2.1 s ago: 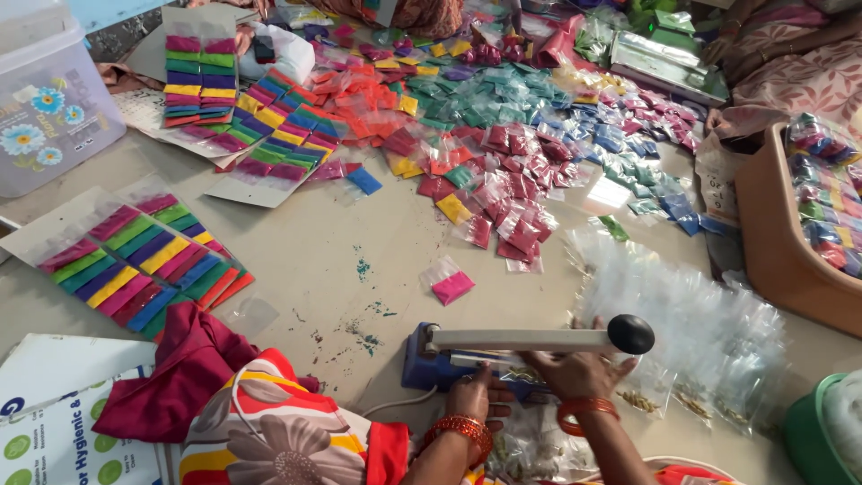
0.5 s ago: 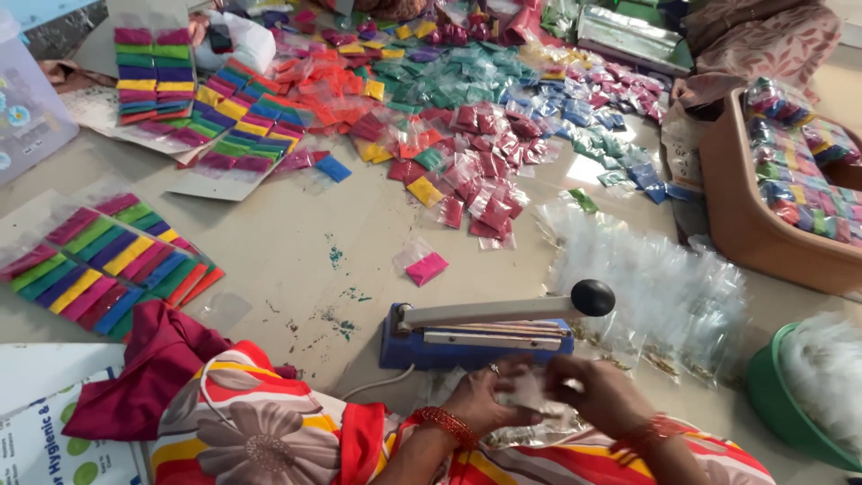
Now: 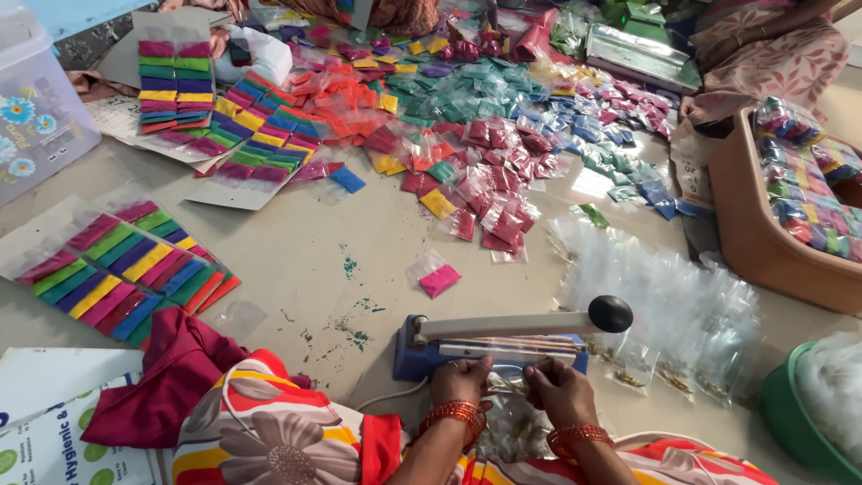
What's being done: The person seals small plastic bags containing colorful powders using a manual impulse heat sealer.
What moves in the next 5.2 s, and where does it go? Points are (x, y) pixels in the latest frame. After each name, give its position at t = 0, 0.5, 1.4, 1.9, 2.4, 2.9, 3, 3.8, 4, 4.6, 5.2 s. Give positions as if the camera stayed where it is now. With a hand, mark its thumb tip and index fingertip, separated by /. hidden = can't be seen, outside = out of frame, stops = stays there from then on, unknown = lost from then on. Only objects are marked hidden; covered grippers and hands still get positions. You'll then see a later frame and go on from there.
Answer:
small clear bag with gold contents: (509, 375) (514, 359) (505, 353) (499, 355) (494, 358) (496, 362) (499, 364) hidden hidden hidden hidden
left hand: (490, 358)/(491, 370) (502, 356)/(499, 369) (487, 373)/(491, 376) (460, 361)/(474, 372) (456, 350)/(465, 385) (478, 357)/(490, 368) (477, 358)/(495, 369) (481, 363)/(475, 365) (490, 370)/(478, 360) (498, 377)/(494, 357) (550, 413)/(531, 370)
right hand: (529, 368)/(530, 376) (635, 285)/(630, 288) (553, 283)/(571, 285) (529, 366)/(528, 347) (496, 367)/(502, 338) (488, 345)/(537, 311) (483, 342)/(532, 312) (638, 366)/(651, 339) (628, 368)/(638, 350) (621, 403)/(632, 365) (582, 401)/(593, 390)

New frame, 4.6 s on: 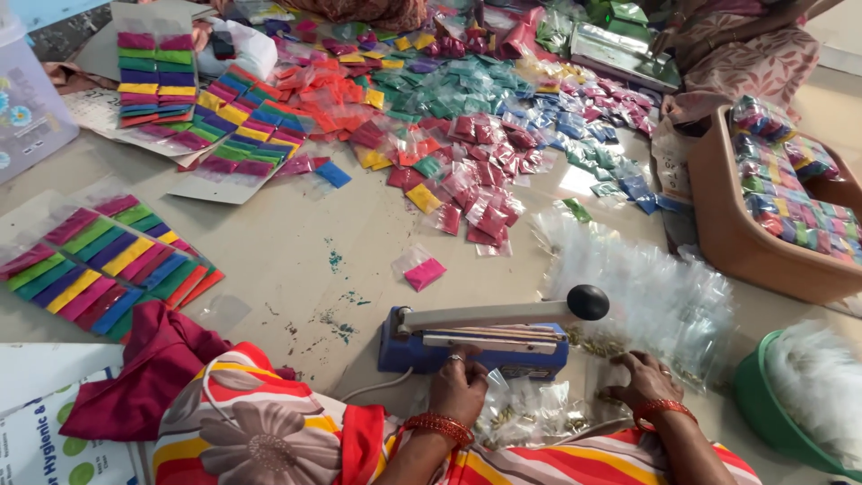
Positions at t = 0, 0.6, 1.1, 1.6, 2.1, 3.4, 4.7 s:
small clear bag with gold contents: hidden (541, 393) (506, 378) (501, 371) (503, 353) (500, 351) (492, 362)
left hand: (481, 374)/(478, 354) (532, 408)/(514, 366) (514, 364)/(513, 369) (482, 358)/(481, 367) (490, 353)/(488, 365) (464, 363)/(472, 366) (475, 371)/(483, 381)
right hand: (603, 397)/(614, 360) (563, 396)/(575, 385) (530, 371)/(528, 376) (520, 358)/(523, 368) (633, 278)/(625, 282) (537, 290)/(552, 295) (500, 371)/(507, 345)

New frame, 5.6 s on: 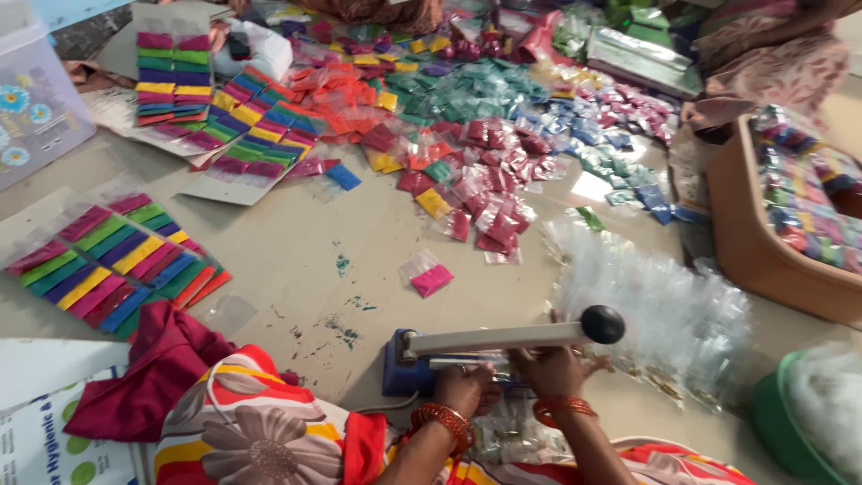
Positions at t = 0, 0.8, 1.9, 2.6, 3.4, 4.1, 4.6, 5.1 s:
small clear bag with gold contents: hidden hidden (513, 386) (517, 371) (510, 350) (512, 356) (502, 359) (515, 357)
left hand: (491, 363)/(497, 377) (511, 454)/(517, 424) (504, 374)/(501, 386) (503, 366)/(502, 375) (497, 349)/(496, 355) (494, 348)/(500, 361) (476, 345)/(481, 347) (488, 341)/(502, 361)
right hand: (510, 347)/(563, 321) (617, 362)/(635, 340) (530, 369)/(534, 378) (586, 296)/(608, 281) (548, 298)/(569, 283) (546, 359)/(548, 334) (480, 379)/(481, 341) (651, 357)/(660, 357)

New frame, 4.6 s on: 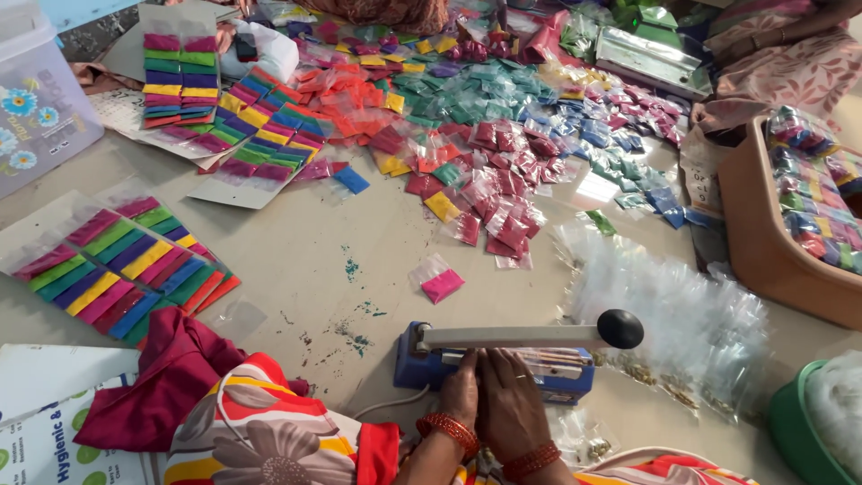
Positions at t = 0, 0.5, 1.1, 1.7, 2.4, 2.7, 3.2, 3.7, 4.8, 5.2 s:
heat sealer lever with black knob: (527, 335) (527, 335) (527, 335) (527, 335) (527, 335) (527, 335) (523, 339) (500, 339) (524, 335) (524, 335)
small clear bag with gold contents: (504, 366) (517, 364) (517, 347) hidden hidden hidden hidden hidden hidden hidden
small clear bag with gold contents: hidden hidden hidden hidden (509, 385) (514, 373) (513, 362) (511, 362) (503, 365) (494, 360)
left hand: (477, 352)/(481, 354) (490, 348)/(503, 368) (519, 361)/(521, 365) (494, 401)/(473, 397) (491, 370)/(494, 381) (510, 374)/(510, 383) (514, 370)/(514, 381) (508, 364)/(508, 370) (463, 357)/(489, 378) (454, 355)/(475, 372)
right hand: (483, 388)/(483, 349) (652, 364)/(660, 364) (600, 339)/(621, 308) (603, 394)/(609, 384) (528, 381)/(531, 392) (534, 368)/(539, 381) (643, 293)/(645, 299) (551, 298)/(565, 288) (516, 378)/(525, 347) (475, 378)/(482, 345)

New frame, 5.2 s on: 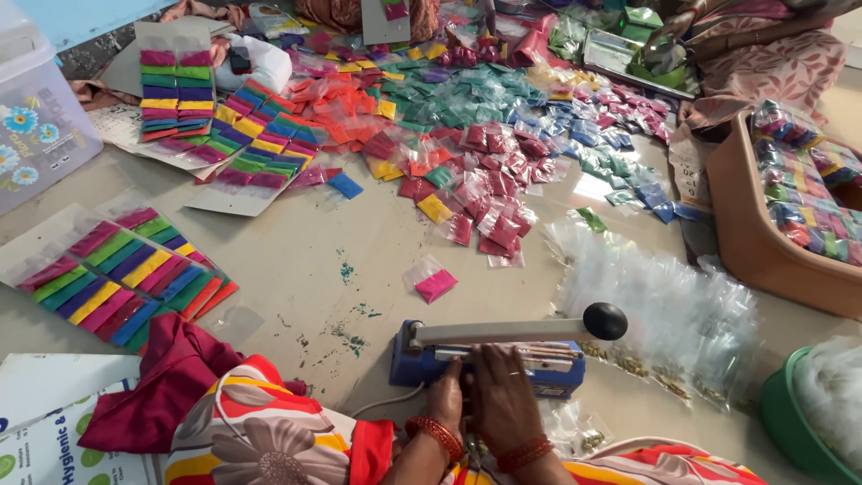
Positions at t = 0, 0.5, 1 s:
left hand: (452, 358)/(473, 374) (461, 359)/(489, 381) (463, 360)/(489, 381)
right hand: (470, 378)/(477, 346) (503, 351)/(539, 341) (522, 347)/(551, 338)

